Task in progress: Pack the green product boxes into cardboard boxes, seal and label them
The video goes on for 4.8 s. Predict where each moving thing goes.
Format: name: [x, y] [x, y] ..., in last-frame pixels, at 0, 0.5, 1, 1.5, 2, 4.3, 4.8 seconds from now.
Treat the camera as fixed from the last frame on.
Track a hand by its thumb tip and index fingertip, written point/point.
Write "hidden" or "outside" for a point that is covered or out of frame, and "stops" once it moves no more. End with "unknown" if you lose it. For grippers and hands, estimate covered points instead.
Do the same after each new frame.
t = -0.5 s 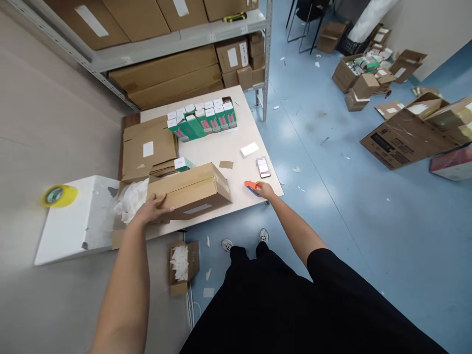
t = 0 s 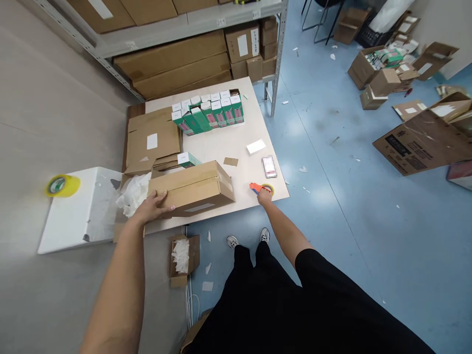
brown cardboard shipping box: [192, 191] [194, 194] [196, 198] [191, 200] [185, 205] stops
orange and blue tape dispenser: [260, 190] [249, 174] [178, 190] [185, 194] [180, 196] [161, 189] [157, 192]
right hand: [254, 195]/[257, 189] [246, 186]/[247, 180] [179, 201]/[182, 191] [185, 209]/[187, 199] [184, 211]/[185, 202] [159, 186]/[168, 178] [155, 189]/[165, 181]

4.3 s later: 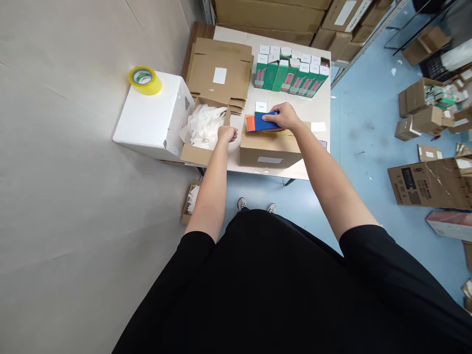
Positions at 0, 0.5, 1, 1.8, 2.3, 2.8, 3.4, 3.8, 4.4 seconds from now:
orange and blue tape dispenser: [265, 122] [264, 123] [267, 128] [309, 128] [348, 136] [329, 141] [318, 160] [331, 165] [326, 168]
left hand: [240, 130]/[235, 130] [245, 131]/[241, 116] [248, 144]/[252, 121] [247, 145]/[249, 123] [246, 144]/[248, 123] [245, 145]/[246, 124] [244, 143]/[244, 123] [245, 144]/[244, 124] [253, 143]/[250, 120]
right hand: [262, 119]/[267, 115] [262, 119]/[267, 116] [261, 121]/[271, 123] [301, 124]/[311, 124] [337, 130]/[347, 133] [317, 142]/[322, 139] [311, 166]/[309, 163] [314, 153]/[310, 149] [297, 136]/[298, 144]

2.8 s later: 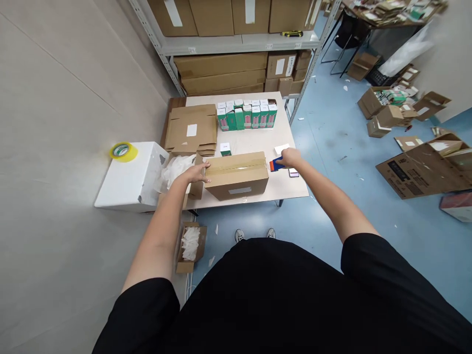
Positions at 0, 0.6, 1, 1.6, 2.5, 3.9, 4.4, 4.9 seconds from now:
brown cardboard shipping box: [237, 176] [237, 172] [237, 172] [236, 176] [268, 166] [263, 162] [260, 164] [258, 165]
orange and blue tape dispenser: [280, 164] [283, 183] [291, 187] [290, 188] stops
left hand: [211, 184]/[212, 166] [210, 183]/[209, 165] [210, 183]/[210, 166] [216, 182]/[213, 162] [246, 161]/[240, 154] [247, 179]/[236, 161] [241, 159]/[240, 153] [241, 183]/[234, 161]
right hand: [277, 165]/[281, 162] [284, 186]/[282, 183] [280, 174]/[278, 171] [258, 164]/[262, 170] [287, 164]/[299, 154] [285, 179]/[290, 167] [292, 158]/[292, 154] [287, 162]/[289, 156]

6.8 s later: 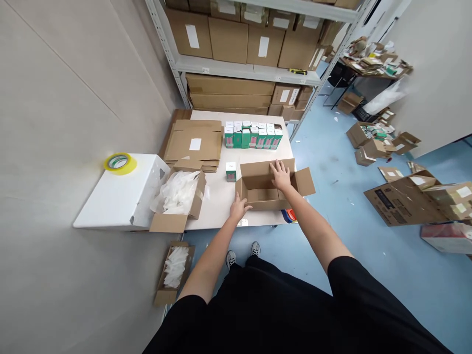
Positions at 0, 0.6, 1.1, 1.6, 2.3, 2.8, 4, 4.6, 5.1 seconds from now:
brown cardboard shipping box: [265, 187] [267, 192] [249, 199] [249, 197] [252, 189] [251, 187] [247, 194] stops
small white plastic packet: hidden hidden hidden hidden hidden [202, 197] [248, 195] [253, 198] [253, 198]
left hand: [253, 207]/[246, 205] [251, 207]/[246, 206] [228, 213]/[224, 207] [227, 213]/[222, 205] [228, 213]/[225, 202] [225, 213]/[228, 211] [226, 214]/[221, 204] [221, 201]/[216, 194] [222, 160]/[220, 156]
right hand: [274, 181]/[270, 165] [272, 177]/[272, 178] [254, 181]/[252, 178] [242, 181]/[238, 171] [192, 201]/[186, 194] [193, 203]/[195, 201] [253, 197]/[252, 190] [258, 176]/[254, 171] [237, 155]/[236, 158]

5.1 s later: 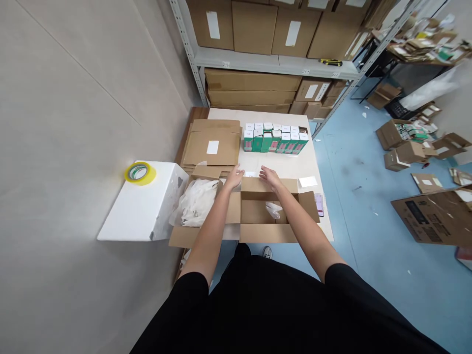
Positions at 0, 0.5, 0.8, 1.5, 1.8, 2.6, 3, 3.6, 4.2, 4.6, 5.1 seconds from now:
green and white product box: [250, 175] [248, 178] [241, 177] [239, 159] [261, 178] [269, 215] stops
small white plastic packet: hidden hidden hidden hidden hidden hidden hidden [207, 216] [201, 210] [218, 204] [270, 211]
left hand: [243, 171]/[240, 165] [244, 172]/[242, 172] [241, 180]/[236, 172] [221, 160]/[216, 155] [242, 179]/[244, 179] [225, 212]/[226, 206] [190, 226]/[193, 220] unknown
right hand: [261, 166]/[258, 169] [249, 165]/[249, 171] [239, 168]/[238, 171] [251, 157]/[251, 160] [280, 177]/[280, 178] [261, 206]/[258, 202] [207, 220]/[203, 213] [209, 218]/[207, 213] [198, 210]/[200, 212] [217, 205]/[219, 204] [278, 214]/[278, 202]

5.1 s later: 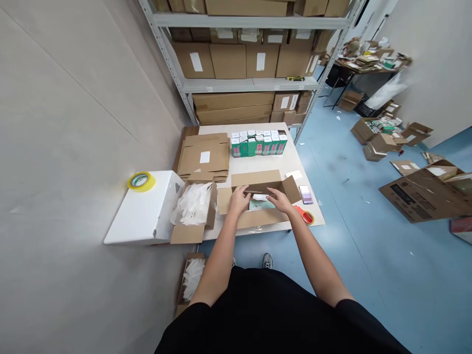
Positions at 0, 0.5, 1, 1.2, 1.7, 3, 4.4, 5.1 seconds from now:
orange and blue tape dispenser: [305, 216] [305, 216] [305, 216] [305, 216] [305, 216] [305, 216] [303, 212] [289, 180]
left hand: [248, 194]/[248, 186] [232, 202]/[222, 192] [249, 211]/[244, 203] [252, 223]/[245, 205] [247, 214]/[239, 197] [239, 183]/[237, 183] [260, 205]/[247, 189] [265, 206]/[252, 189]
right hand: [266, 197]/[264, 187] [278, 196]/[276, 187] [299, 193]/[303, 185] [287, 202]/[286, 193] [296, 197]/[286, 195] [282, 198]/[289, 192] [294, 215]/[299, 212] [287, 187]/[286, 183]

